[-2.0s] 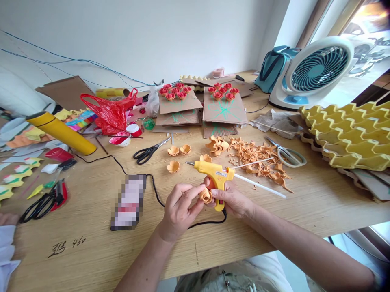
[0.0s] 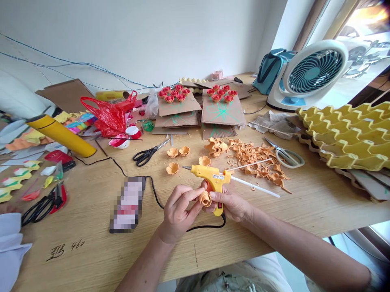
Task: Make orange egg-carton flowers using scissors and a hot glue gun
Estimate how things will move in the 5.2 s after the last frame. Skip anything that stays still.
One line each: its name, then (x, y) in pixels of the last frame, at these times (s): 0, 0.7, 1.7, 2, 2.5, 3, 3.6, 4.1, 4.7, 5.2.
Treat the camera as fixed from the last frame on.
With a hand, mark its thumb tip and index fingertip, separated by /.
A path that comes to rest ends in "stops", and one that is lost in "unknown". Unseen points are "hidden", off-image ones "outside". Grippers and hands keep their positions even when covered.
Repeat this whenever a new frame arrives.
orange egg-carton rosebud: (205, 199) (205, 199) (205, 197) (205, 197) (205, 199) (205, 195) (202, 190) stops
left hand: (201, 199)/(204, 190) (201, 199)/(205, 190) (201, 198)/(204, 189) (201, 198)/(204, 189) (198, 199)/(206, 188) (202, 198)/(208, 186) (200, 196)/(206, 181) (198, 194)/(202, 186) (199, 195)/(200, 192) (199, 196)/(200, 192)

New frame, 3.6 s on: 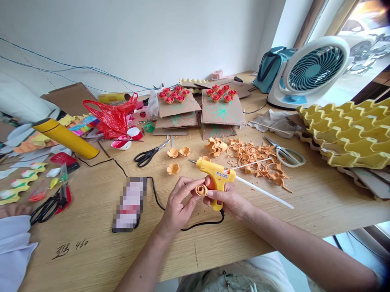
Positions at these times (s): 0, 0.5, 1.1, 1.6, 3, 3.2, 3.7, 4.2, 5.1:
left hand: (199, 195)/(205, 181) (198, 194)/(201, 186) (199, 195)/(199, 192) (199, 196)/(200, 191) (198, 192)/(198, 190) (198, 190)/(197, 186) (203, 190)/(201, 191) (194, 186)/(191, 184) (207, 193)/(204, 196)
right hand: (206, 193)/(206, 188) (206, 197)/(204, 187) (205, 198)/(205, 188) (205, 197)/(205, 188) (203, 197)/(203, 187) (203, 191)/(203, 186) (205, 187)/(205, 181) stops

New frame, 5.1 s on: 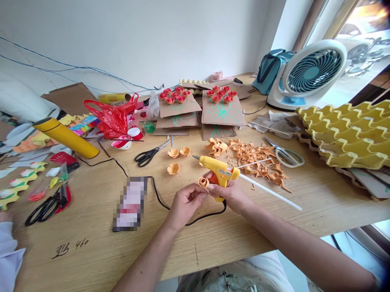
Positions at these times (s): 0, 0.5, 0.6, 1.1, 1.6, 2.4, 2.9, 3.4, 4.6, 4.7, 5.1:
yellow hot glue gun: (221, 172) (219, 172) (219, 173) (219, 177) (218, 176) (219, 175) (218, 176) (218, 174) (234, 161) (236, 161) (242, 158)
orange egg-carton rosebud: (204, 182) (202, 185) (202, 187) (202, 191) (201, 190) (202, 189) (202, 191) (201, 186) (182, 176) (183, 176) (191, 175)
left hand: (207, 192)/(205, 195) (198, 190)/(197, 184) (200, 191)/(198, 187) (201, 195)/(197, 194) (201, 194)/(196, 192) (200, 195)/(199, 189) (201, 193)/(199, 191) (203, 195)/(198, 183) (184, 179)/(182, 172) (185, 179)/(183, 172) (189, 179)/(191, 174)
right hand: (208, 187)/(208, 179) (207, 189)/(206, 181) (206, 191)/(205, 182) (206, 196)/(205, 188) (205, 197)/(204, 187) (205, 199)/(205, 186) (205, 200)/(204, 188) (203, 192)/(204, 182) (221, 169)/(219, 170) (223, 167)/(221, 169) (229, 163)/(227, 168)

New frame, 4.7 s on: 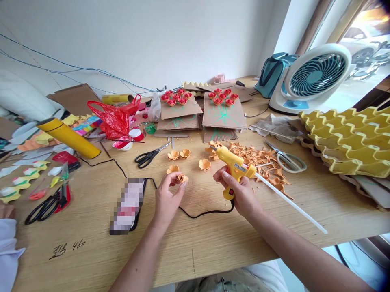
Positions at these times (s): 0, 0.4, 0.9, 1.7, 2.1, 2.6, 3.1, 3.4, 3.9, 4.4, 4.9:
yellow hot glue gun: (235, 165) (242, 163) (234, 166) (230, 165) (233, 169) (227, 170) (220, 173) (224, 170) (220, 173) (221, 173) (224, 172)
orange egg-carton rosebud: (182, 179) (190, 178) (195, 174) stops
orange egg-carton petal cup: (173, 169) (173, 169) (173, 169) (175, 173) (188, 189) (193, 189) (204, 188) (207, 182) (203, 188) stops
orange egg-carton petal cup: hidden hidden hidden hidden hidden hidden (200, 181) (187, 176) (197, 195) hidden hidden
left hand: (184, 182)/(182, 175) (188, 182)/(190, 177) (196, 178)/(197, 175) (178, 176)/(179, 167) (193, 195)/(194, 185) (197, 195)/(201, 181) (201, 186)/(201, 175) (194, 181)/(190, 168) (215, 200)/(207, 181) (214, 197)/(210, 181) (214, 196)/(214, 181)
right hand: (222, 172)/(221, 174) (228, 168)/(226, 173) (223, 172)/(223, 176) (220, 174)/(221, 178) (220, 173)/(220, 177) (214, 177)/(216, 180) (204, 185)/(211, 182) (209, 181)/(215, 179) (206, 187)/(211, 183) (207, 186)/(210, 183) (208, 182)/(213, 181)

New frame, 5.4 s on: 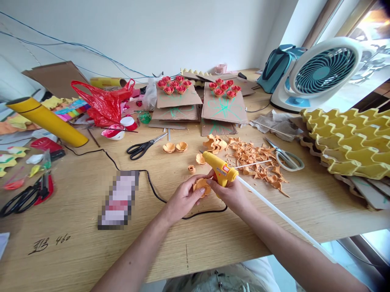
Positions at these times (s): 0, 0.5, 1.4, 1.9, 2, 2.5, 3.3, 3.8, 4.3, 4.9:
left hand: (208, 187)/(210, 178) (202, 182)/(210, 177) (212, 189)/(212, 177) (202, 185)/(206, 178) (203, 184)/(206, 179) (204, 185)/(205, 183) (206, 190)/(207, 179) (203, 188)/(205, 180) (203, 189)/(204, 181) (199, 186)/(205, 175)

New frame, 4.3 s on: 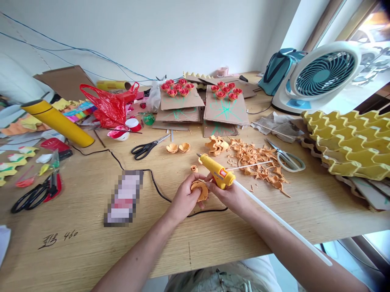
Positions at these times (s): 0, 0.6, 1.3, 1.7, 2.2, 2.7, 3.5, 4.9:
orange egg-carton petal cup: (200, 191) (202, 184) (201, 182) (204, 177) (202, 178) (202, 179) (203, 177) (182, 165)
left hand: (205, 188)/(207, 180) (202, 185)/(208, 174) (197, 176)/(200, 164) (195, 179)/(195, 170) (198, 186)/(201, 189) (196, 184)/(202, 187) (197, 181)/(199, 184) (179, 171)/(183, 171)

